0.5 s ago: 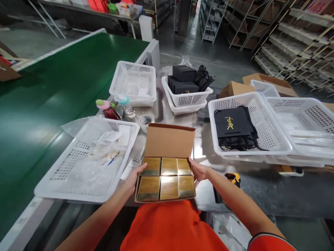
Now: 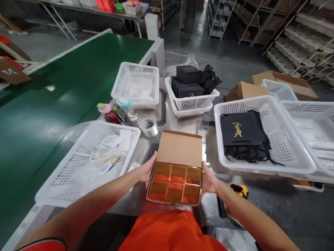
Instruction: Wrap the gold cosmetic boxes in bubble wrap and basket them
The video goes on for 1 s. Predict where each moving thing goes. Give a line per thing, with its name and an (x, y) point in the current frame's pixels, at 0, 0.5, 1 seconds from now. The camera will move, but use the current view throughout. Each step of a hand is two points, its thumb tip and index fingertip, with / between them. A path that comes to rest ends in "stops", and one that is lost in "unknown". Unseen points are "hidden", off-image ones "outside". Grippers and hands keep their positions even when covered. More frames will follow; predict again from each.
brown cardboard box: (176, 171) (184, 135) (177, 167)
left hand: (159, 152)/(168, 166) (160, 127)/(170, 130) (162, 157)/(158, 148)
right hand: (203, 160)/(189, 173) (205, 141)/(201, 138) (192, 162)/(199, 153)

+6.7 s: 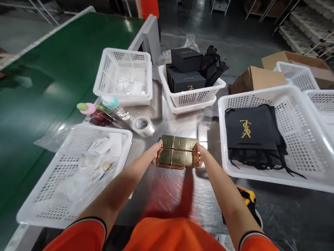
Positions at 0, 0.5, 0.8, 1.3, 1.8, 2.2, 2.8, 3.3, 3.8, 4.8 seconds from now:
row of three gold cosmetic boxes: (178, 143) (179, 144) (179, 144) (178, 142) (177, 173) (173, 179) stops
row of three gold cosmetic boxes: (178, 158) (179, 158) (179, 158) (179, 158) (179, 158) (179, 158) (177, 159) (179, 159) (177, 168) (176, 178)
right hand: (195, 141)/(192, 149) (189, 141)/(192, 143) (193, 139)/(195, 142) (197, 140)/(200, 142) (200, 174)/(204, 175) (193, 180)/(196, 179) (195, 163)/(196, 159) (193, 162)/(196, 159) (195, 167)/(197, 164) (195, 173)/(195, 174)

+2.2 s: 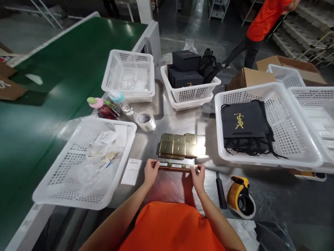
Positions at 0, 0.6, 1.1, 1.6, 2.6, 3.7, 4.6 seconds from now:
row of three gold cosmetic boxes: (175, 167) (176, 167) (176, 167) (176, 167) (176, 167) (168, 180) (174, 172)
row of three gold cosmetic boxes: (180, 149) (178, 149) (179, 150) (178, 156) (177, 167) (175, 166) (174, 165)
left hand: (158, 162)/(156, 163) (160, 148)/(159, 145) (163, 150)/(163, 146) (161, 153)/(159, 154) unknown
right hand: (192, 166)/(196, 166) (195, 152)/(196, 150) (193, 152)/(195, 150) (195, 155)/(196, 153) (194, 161)/(195, 163) (177, 184)/(174, 179) (176, 178)/(179, 160)

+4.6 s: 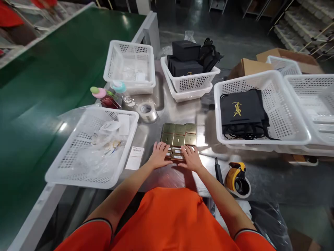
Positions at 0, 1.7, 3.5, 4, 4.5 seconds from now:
row of three gold cosmetic boxes: (180, 129) (180, 129) (181, 129) (180, 139) (180, 141)
left hand: (171, 160)/(169, 146) (167, 135)/(165, 138) (170, 124)/(166, 125) unknown
right hand: (178, 163)/(181, 147) (193, 135)/(196, 140) (194, 124)/(194, 127) (195, 137)/(196, 140) (196, 141)/(196, 140)

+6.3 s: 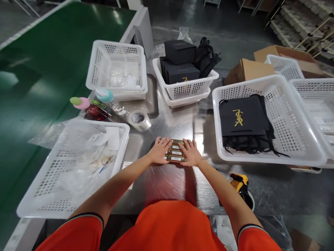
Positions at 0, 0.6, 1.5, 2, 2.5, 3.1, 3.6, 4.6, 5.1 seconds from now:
clear bubble wrap pouch: hidden hidden hidden hidden (64, 175) outside (132, 219) (191, 188) (168, 193)
slim black hand tool: (218, 181) (218, 181) (221, 181) (217, 192) stops
left hand: (170, 161)/(174, 142) (166, 164)/(163, 143) (132, 192)/(131, 184) (130, 182)/(124, 176) (87, 185)/(89, 175) outside (114, 213)/(123, 205) (119, 194)/(124, 180) (134, 183)/(136, 178)
right hand: (180, 164)/(179, 144) (191, 172)/(195, 158) (217, 180)/(223, 174) (192, 187)/(196, 180) unknown

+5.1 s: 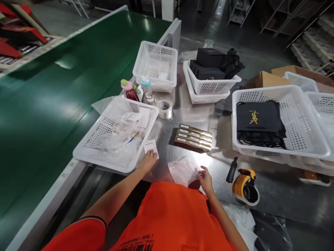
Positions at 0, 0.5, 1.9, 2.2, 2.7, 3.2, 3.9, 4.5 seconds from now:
clear bubble wrap pouch: (184, 171) (197, 171) (175, 177) (172, 189) (173, 185) (174, 186) (176, 186) (179, 175)
white barcode label: (151, 149) (154, 149) (172, 162) (171, 170) (173, 162) (176, 161) (176, 161) (156, 143)
left hand: (154, 158)/(156, 155) (156, 150)/(156, 150) (166, 160)/(164, 163) (169, 155)/(163, 157) (173, 149)/(169, 149) (176, 168)/(175, 151) (174, 173)/(174, 150) (155, 151)/(156, 141)
right hand: (199, 173)/(199, 167) (210, 167)/(206, 168) (176, 171)/(180, 155) (178, 175)/(180, 173) (180, 174)/(184, 176) (183, 172)/(186, 176) (183, 172)/(186, 176) (185, 173)/(181, 172)

